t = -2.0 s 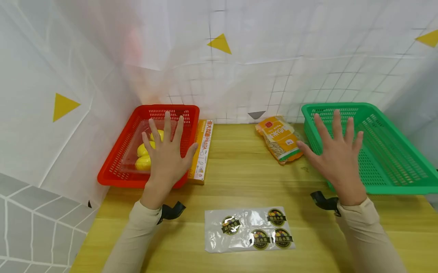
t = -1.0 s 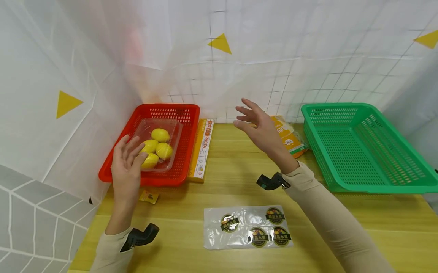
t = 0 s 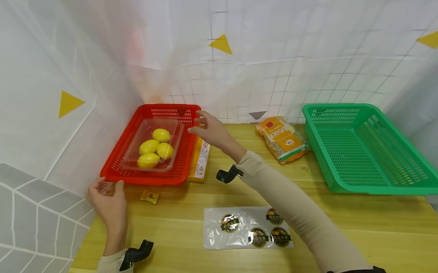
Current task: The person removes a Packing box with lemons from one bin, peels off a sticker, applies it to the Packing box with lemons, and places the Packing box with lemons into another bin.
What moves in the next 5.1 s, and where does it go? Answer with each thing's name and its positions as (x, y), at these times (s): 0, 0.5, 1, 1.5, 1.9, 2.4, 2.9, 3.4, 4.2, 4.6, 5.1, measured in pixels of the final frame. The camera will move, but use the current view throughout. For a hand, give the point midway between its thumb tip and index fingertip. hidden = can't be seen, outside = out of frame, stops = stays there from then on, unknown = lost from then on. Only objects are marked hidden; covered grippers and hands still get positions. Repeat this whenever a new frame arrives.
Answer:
clear plastic box of lemons: (154, 146) (154, 146) (154, 146) (152, 145) (152, 145) (150, 145) (149, 141) (153, 137) (167, 136) (182, 138) (199, 143)
right hand: (196, 120) (179, 122) (170, 130) (170, 137) (173, 135) (176, 133) (171, 129) (177, 120) (194, 116) (207, 115) (222, 120)

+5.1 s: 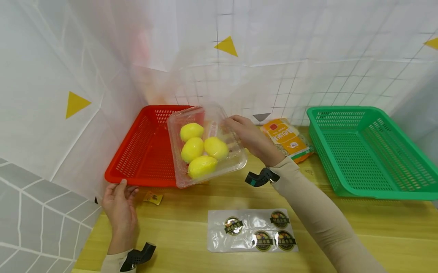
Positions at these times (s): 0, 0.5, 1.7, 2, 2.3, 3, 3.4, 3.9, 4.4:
clear plastic box of lemons: (205, 146) (223, 150) (244, 165) (246, 167) (246, 168) (246, 168) (249, 172) (254, 174) (252, 171)
left hand: (129, 180) (129, 180) (128, 179) (127, 179) (127, 179) (202, 192) (217, 180) (220, 178) (216, 193)
right hand: (226, 122) (244, 129) (262, 145) (264, 148) (264, 151) (276, 163) (279, 160) (276, 152) (279, 155)

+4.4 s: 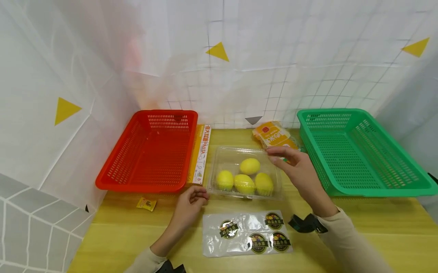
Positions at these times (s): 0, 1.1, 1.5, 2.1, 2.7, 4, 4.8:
round black and gold sticker: (229, 229) (229, 229) (229, 229) (229, 231) (231, 225) (241, 174) (245, 165)
left hand: (211, 196) (230, 227) (231, 229) (231, 229) (232, 229) (239, 175) (246, 173)
right hand: (272, 157) (237, 224) (236, 226) (236, 228) (239, 219) (252, 171) (256, 162)

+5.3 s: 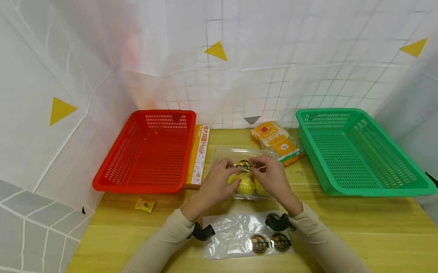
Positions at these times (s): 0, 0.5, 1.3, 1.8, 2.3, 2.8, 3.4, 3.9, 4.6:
left hand: (246, 175) (245, 175) (244, 175) (245, 175) (245, 175) (244, 175) (242, 183) (221, 176) (232, 184)
right hand: (255, 164) (247, 167) (253, 174) (251, 175) (250, 173) (260, 166) (273, 158) (277, 168) (271, 176)

